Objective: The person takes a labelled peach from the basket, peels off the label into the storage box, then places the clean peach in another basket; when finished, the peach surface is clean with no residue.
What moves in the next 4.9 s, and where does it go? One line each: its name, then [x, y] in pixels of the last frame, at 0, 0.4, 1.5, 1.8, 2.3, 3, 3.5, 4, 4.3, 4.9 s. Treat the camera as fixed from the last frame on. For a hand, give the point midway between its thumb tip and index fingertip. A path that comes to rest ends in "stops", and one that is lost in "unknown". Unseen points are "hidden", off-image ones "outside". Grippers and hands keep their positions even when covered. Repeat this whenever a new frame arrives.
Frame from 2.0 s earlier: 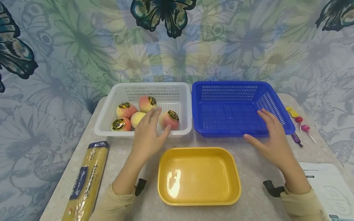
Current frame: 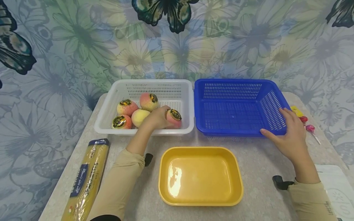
large pink-yellow peach: [173, 119] [172, 113] [172, 113] [182, 121] [188, 131] [188, 135] [185, 135] [178, 131] [179, 129] [178, 128]
round black-gold label with white back: [176, 115] [173, 109] [177, 108] [189, 117] [199, 129] [198, 124] [212, 132] [218, 156] [211, 169] [205, 172]
left hand: [169, 117] [168, 113] [171, 111] [182, 119] [190, 129] [189, 133] [185, 133] [177, 129] [178, 126] [177, 126]
right hand: [267, 118] [261, 119] [248, 121] [226, 120] [193, 133] [200, 128] [211, 133] [214, 158] [206, 170] [200, 172]

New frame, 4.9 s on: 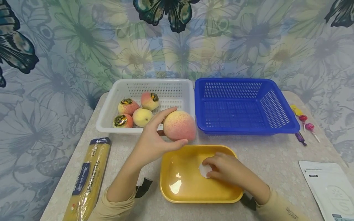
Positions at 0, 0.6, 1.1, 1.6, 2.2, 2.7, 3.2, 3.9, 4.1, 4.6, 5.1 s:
large pink-yellow peach: [179, 126] [180, 126] [184, 123] [203, 116] [238, 106] [246, 99] [259, 104] [262, 114] [261, 116] [263, 118] [260, 117]
left hand: [178, 124] [179, 124] [181, 121] [201, 114] [236, 104] [244, 96] [256, 101] [259, 113] [259, 115] [259, 116] [255, 105]
right hand: [201, 170] [203, 171] [209, 161] [257, 124] [275, 119] [277, 120] stops

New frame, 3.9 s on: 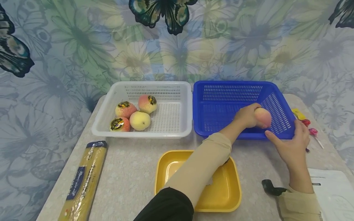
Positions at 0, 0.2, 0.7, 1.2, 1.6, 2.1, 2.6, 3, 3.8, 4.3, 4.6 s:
left hand: [260, 117] [259, 119] [259, 119] [255, 109] [259, 103] [200, 112] [121, 113] [107, 120] [104, 123] [104, 123] unknown
right hand: [278, 125] [278, 125] [278, 125] [278, 125] [278, 125] [279, 126] [273, 121] [238, 107] [144, 112] [136, 114] [138, 118]

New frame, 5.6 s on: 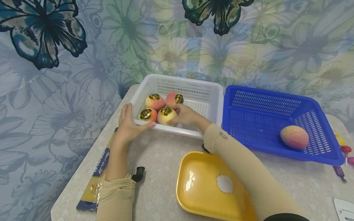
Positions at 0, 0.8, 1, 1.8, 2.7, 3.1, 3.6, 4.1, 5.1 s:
mostly yellow peach: [167, 117] [173, 114] [176, 111] [193, 103] [218, 119] [216, 129] [212, 137] stops
round black-gold label with white back: [166, 111] [169, 111] [172, 108] [190, 99] [216, 115] [213, 126] [208, 134] [209, 134] [211, 131]
right hand: [165, 115] [166, 113] [169, 110] [184, 103] [208, 117] [205, 129] [201, 135] stops

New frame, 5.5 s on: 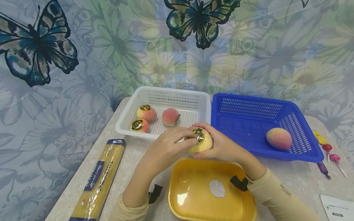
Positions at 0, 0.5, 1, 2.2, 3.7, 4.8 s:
mostly yellow peach: [201, 141] [200, 143] [208, 143] [242, 141] [263, 132] [255, 119]
round black-gold label with white back: [198, 135] [196, 132] [189, 134] [202, 181] stops
left hand: [190, 143] [187, 138] [183, 135] [200, 181] [208, 136] unknown
right hand: [188, 141] [188, 142] [197, 141] [230, 138] [251, 129] [249, 116]

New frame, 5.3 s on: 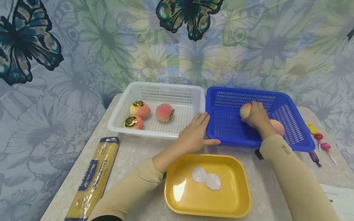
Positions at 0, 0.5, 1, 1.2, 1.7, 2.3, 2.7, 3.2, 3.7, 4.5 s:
right hand: [243, 110] [240, 107] [239, 105] [237, 104] [226, 104] [185, 103] [167, 107] [160, 111] [157, 111] [155, 110]

